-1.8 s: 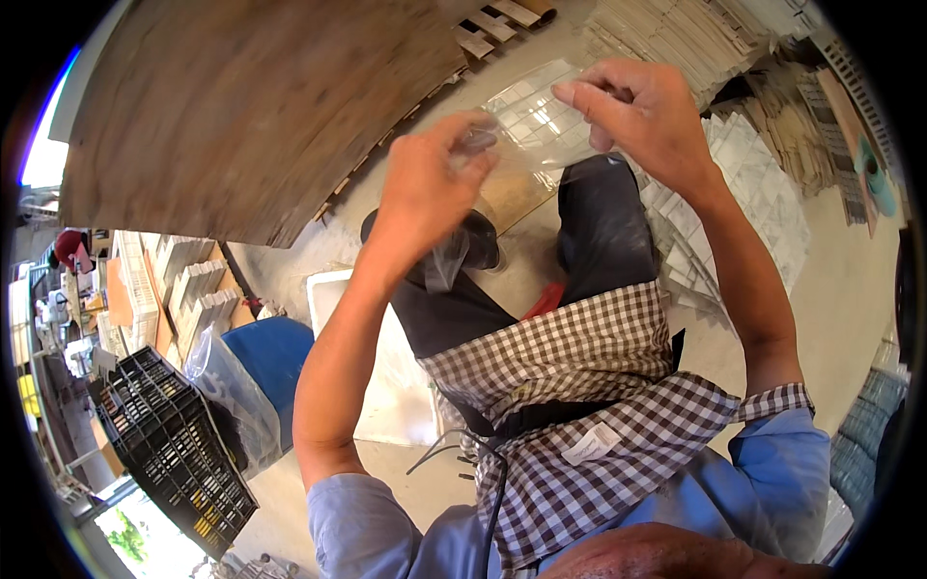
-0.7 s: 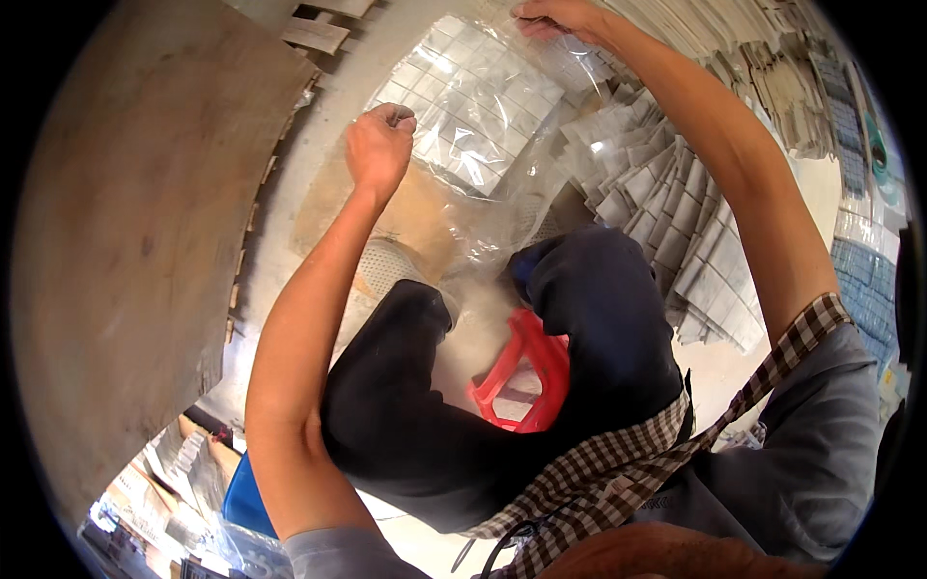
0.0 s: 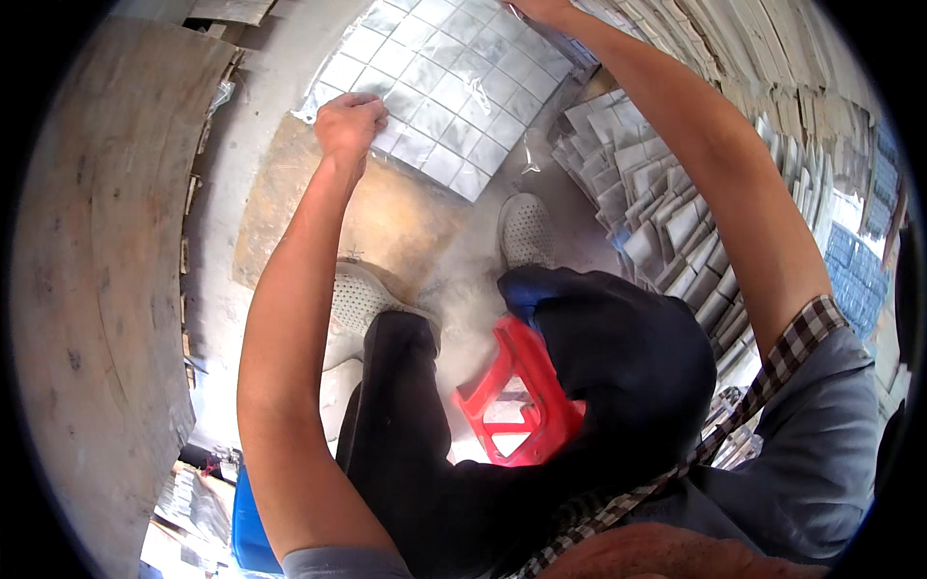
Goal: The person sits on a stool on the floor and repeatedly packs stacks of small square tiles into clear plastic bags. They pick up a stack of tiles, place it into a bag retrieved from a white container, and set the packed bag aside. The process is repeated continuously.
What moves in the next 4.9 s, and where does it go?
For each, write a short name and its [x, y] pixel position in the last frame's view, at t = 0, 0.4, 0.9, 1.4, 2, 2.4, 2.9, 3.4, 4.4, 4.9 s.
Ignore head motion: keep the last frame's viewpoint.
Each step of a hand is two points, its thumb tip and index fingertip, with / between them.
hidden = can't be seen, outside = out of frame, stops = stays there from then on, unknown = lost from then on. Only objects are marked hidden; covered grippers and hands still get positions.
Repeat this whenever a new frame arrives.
clear plastic sheet: [456, 98] [435, 93] [425, 84] [424, 88] [431, 66] stops
marble mosaic tile sheet: [772, 294] [772, 294] [772, 294] [772, 294] [772, 294] [772, 294] [697, 168] [724, 175] hidden hidden
left hand: [380, 104]/[377, 102] [329, 100]/[325, 105] [301, 109]/[297, 118] [361, 110]/[358, 85] [341, 109]/[331, 77] [357, 99]/[345, 67] [530, 222]/[502, 177] [523, 187]/[501, 146] [775, 303]/[788, 201] [652, 169]/[607, 100]
right hand: outside outside outside outside [487, 21]/[483, 16] [724, 163]/[719, 111] [786, 159]/[775, 162] [813, 179]/[801, 166] unknown

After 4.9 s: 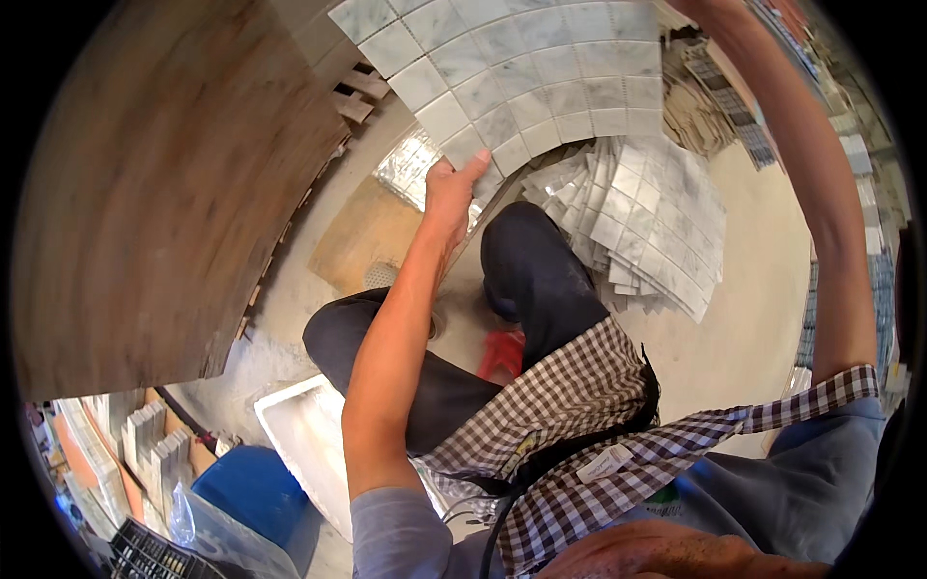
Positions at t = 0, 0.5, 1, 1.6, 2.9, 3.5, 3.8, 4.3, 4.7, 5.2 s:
marble mosaic tile sheet: [514, 72] [433, 142] [427, 160] [423, 164] [434, 171] [436, 173] [432, 178] stops
left hand: [471, 161]/[467, 152] [448, 193]/[446, 196] [449, 206]/[448, 210] [452, 207]/[453, 214] [455, 219]/[454, 228] [445, 224]/[445, 231] [442, 224]/[442, 229] [441, 197]/[437, 199] [349, 175]/[344, 176] [344, 440]/[320, 435]
right hand: outside [440, 63]/[447, 58] [434, 97]/[448, 88] [430, 105]/[442, 99] [480, 129]/[484, 130] [501, 140]/[502, 136] [505, 142]/[509, 138] [481, 137]/[485, 133] [390, 213]/[392, 207] [407, 171]/[424, 175]

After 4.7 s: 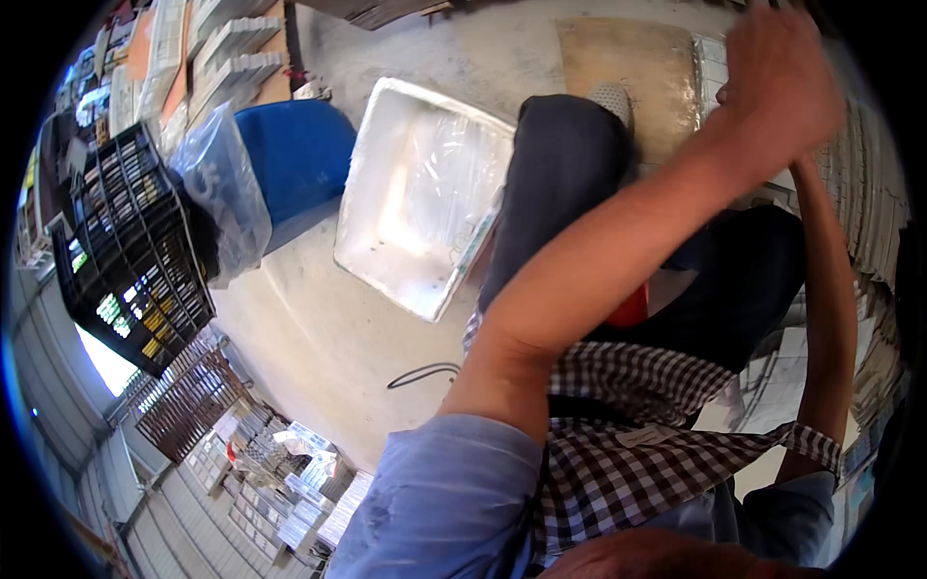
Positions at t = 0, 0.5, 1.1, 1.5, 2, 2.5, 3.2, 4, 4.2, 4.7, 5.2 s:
clear plastic sheet: [442, 181] [442, 181] [445, 175] [348, 263] [322, 355] [359, 307] [332, 296] [812, 107] [792, 125] [780, 168] [749, 143]
left hand: [803, 68]/[794, 59] [441, 181]/[424, 156] [442, 168]/[440, 170] [380, 234]/[377, 241] [366, 286]/[362, 305] [432, 286]/[400, 228] [313, 242]/[312, 248] [730, 66]/[725, 57] [743, 142]/[738, 137] [752, 139]/[745, 141] [728, 96]/[724, 98]
right hand: [725, 98]/[726, 96] [764, 97]/[765, 115] [760, 105]/[755, 111] [736, 55]/[729, 44] [393, 243]/[397, 215] [437, 253]/[426, 249] [459, 158]/[457, 146] unknown

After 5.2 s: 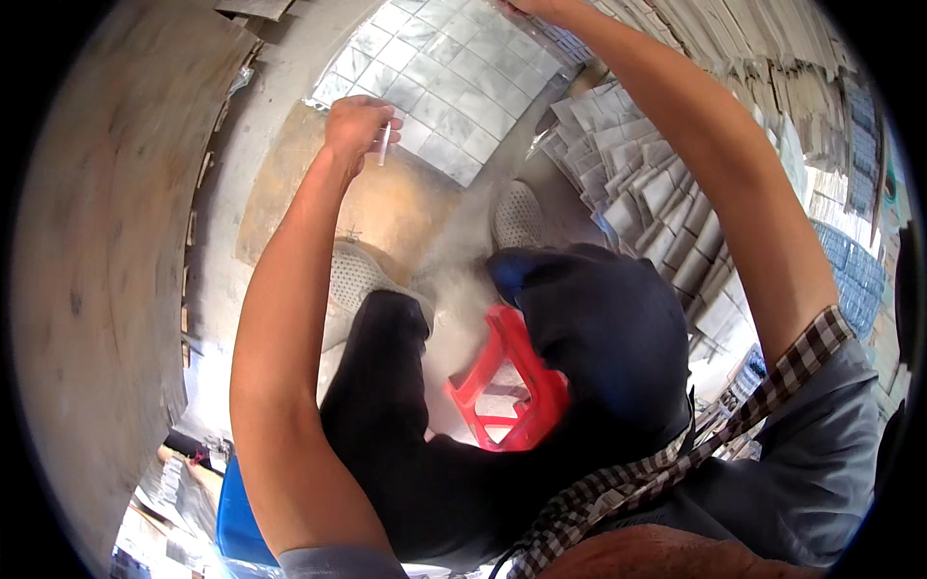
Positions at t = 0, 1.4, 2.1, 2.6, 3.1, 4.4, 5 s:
clear plastic sheet: [463, 101] [477, 62] [477, 62] [477, 62] [477, 62] hidden hidden
marble mosaic tile sheet: [732, 241] [732, 241] [651, 150] [702, 149] [829, 216] [444, 53] [431, 57]
left hand: [389, 109]/[390, 111] [356, 57]/[323, 47] [462, 112]/[438, 107] [473, 123]/[449, 108] [631, 135]/[620, 92] [469, 119]/[468, 118] [449, 118]/[446, 118]
right hand: outside [487, 19]/[482, 20] [727, 124]/[721, 131] [778, 147]/[763, 136] [882, 232]/[870, 202] outside outside

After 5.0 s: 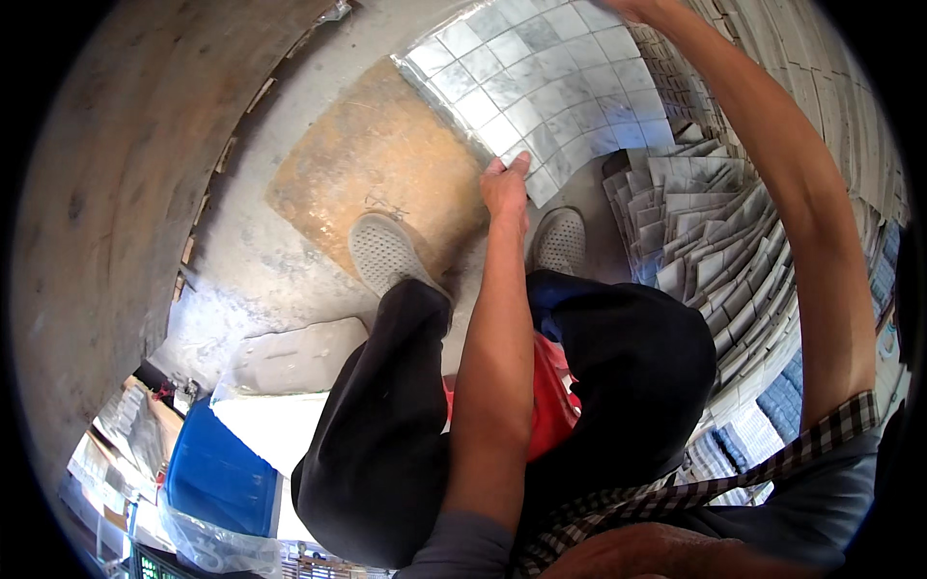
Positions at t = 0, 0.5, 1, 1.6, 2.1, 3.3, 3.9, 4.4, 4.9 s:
marble mosaic tile sheet: [536, 87] [533, 92] [528, 97] [528, 91] [542, 89] [537, 48] stops
clear plastic sheet: hidden hidden hidden hidden hidden [352, 371] [343, 376] [336, 430] [344, 477]
left hand: [524, 152]/[520, 149] [524, 154]/[521, 152] [519, 154]/[514, 151] [526, 168]/[505, 167] [530, 167]/[512, 157] [348, 385]/[325, 396] [360, 403]/[350, 413] [333, 450]/[336, 453] [331, 507]/[330, 503]
right hand: outside outside outside [609, 53]/[620, 51] [608, 57]/[617, 38] [592, 199]/[589, 171] [613, 159]/[596, 141] [576, 139]/[563, 129] [556, 107]/[540, 103]

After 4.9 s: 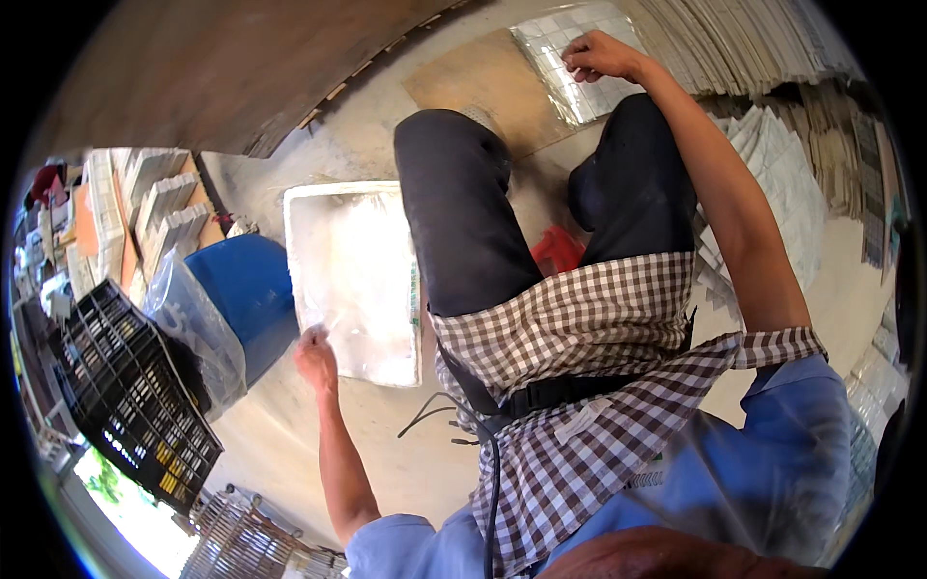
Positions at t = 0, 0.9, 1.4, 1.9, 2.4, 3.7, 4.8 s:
clear plastic sheet: [345, 311] [374, 133] [508, 2] [604, 7] [611, 58] [585, 58] [585, 54]
left hand: [317, 332]/[317, 333] [303, 112]/[308, 67] outside outside outside/[547, 1] [534, 34]/[532, 36] [522, 13]/outside
right hand: [568, 59]/[564, 63] [449, 76]/[410, 24] outside outside outside [622, 22]/[623, 25] [618, 16]/[620, 18]

